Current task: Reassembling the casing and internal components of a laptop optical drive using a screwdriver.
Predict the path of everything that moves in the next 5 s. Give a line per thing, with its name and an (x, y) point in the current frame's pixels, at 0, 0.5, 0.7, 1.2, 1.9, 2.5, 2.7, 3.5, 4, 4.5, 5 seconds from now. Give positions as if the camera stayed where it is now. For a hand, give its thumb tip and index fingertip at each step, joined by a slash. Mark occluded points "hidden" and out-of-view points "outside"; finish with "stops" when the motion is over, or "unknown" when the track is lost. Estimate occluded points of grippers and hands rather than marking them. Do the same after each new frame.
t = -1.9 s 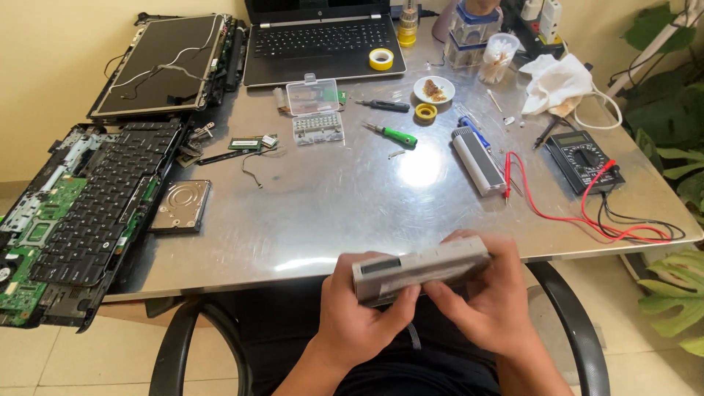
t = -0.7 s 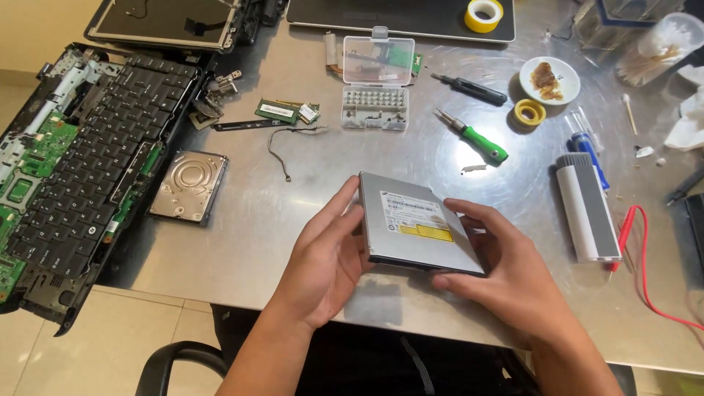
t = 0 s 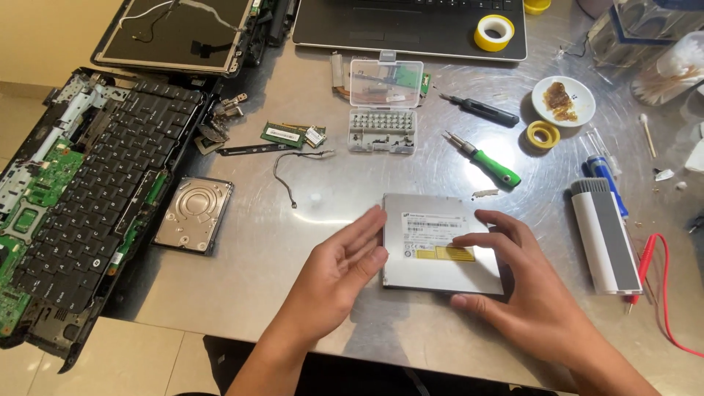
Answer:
silver laptop optical drive: (439, 243) (430, 219) (427, 216) (427, 216) (427, 216) (427, 216) (427, 216) (427, 216) (427, 216) (429, 225) (429, 188)
left hand: (382, 252)/(375, 206) (397, 148)/(405, 117) (409, 197)/(420, 143) (368, 138)/(354, 92) (362, 149)/(354, 112) (361, 148)/(355, 109) (356, 151)/(351, 114) (365, 151)/(359, 115) (376, 142)/(365, 97) (402, 274)/(436, 174) (410, 227)/(433, 177)
right hand: (453, 299)/(455, 246) (437, 279)/(446, 208) (462, 233)/(475, 180) (453, 254)/(469, 185) (466, 245)/(472, 191) (480, 192)/(490, 161) (484, 187)/(493, 158) (484, 182)/(496, 150) (496, 183)/(492, 182) (521, 172)/(517, 187) (469, 173)/(468, 151)

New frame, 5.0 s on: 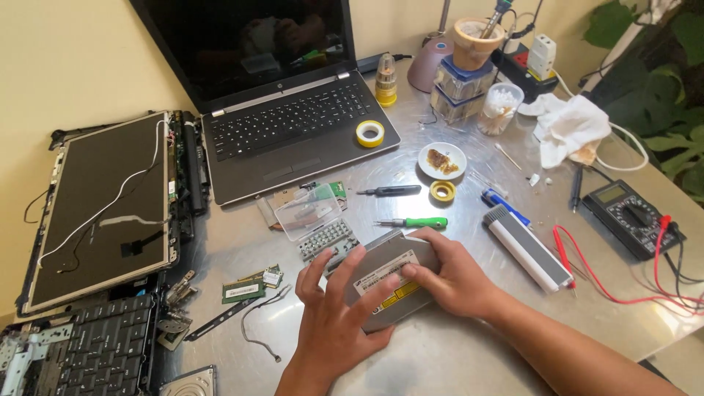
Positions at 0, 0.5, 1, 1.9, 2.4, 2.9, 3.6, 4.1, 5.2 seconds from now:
silver laptop optical drive: (391, 282) (391, 279) (391, 277) (397, 331) (393, 337) stops
clear plastic case of bits and screws: (329, 243) (329, 243) (329, 243) (329, 243) (329, 243) (323, 247) (321, 252) (324, 253) (374, 169)
left hand: (393, 320)/(391, 282) (365, 293)/(364, 279) (371, 296)/(363, 281) (275, 263)/(248, 238) (280, 311)/(243, 262) (253, 293)/(236, 261) (319, 277)/(310, 256) (317, 278)/(311, 258) (330, 291)/(325, 262)
right hand: (414, 262)/(403, 241) (413, 270)/(410, 255) (414, 270)/(419, 256) (386, 294)/(391, 280) (348, 272)/(327, 221) (331, 264)/(292, 216) (344, 264)/(333, 259) (341, 267)/(333, 251) (387, 183)/(374, 163)

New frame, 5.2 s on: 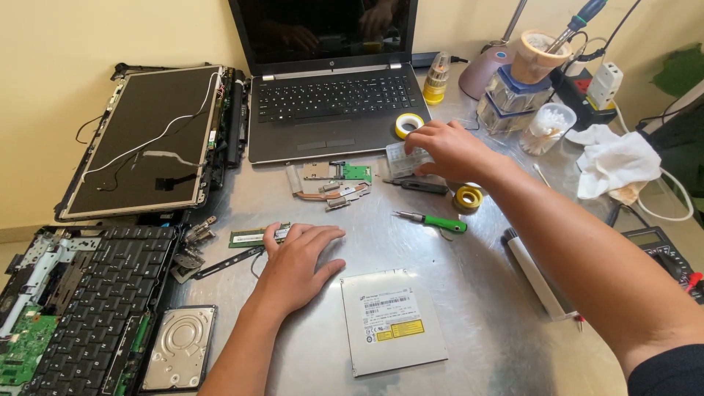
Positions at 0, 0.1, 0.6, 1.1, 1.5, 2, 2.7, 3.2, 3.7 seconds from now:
left hand: (341, 263)/(343, 236) (341, 263)/(343, 236) (342, 264)/(343, 236) (343, 263)/(343, 236) (341, 265)/(343, 236) (340, 265)/(343, 237) (342, 266)/(345, 240) (344, 262)/(346, 237) (362, 384)/(331, 323)
right hand: (418, 175)/(410, 153) (418, 175)/(409, 154) (433, 168)/(415, 154) (433, 174)/(429, 173) (435, 180)/(426, 182) (423, 173)/(421, 176) (503, 186)/(505, 176) (548, 218)/(538, 203) (538, 262)/(519, 226)

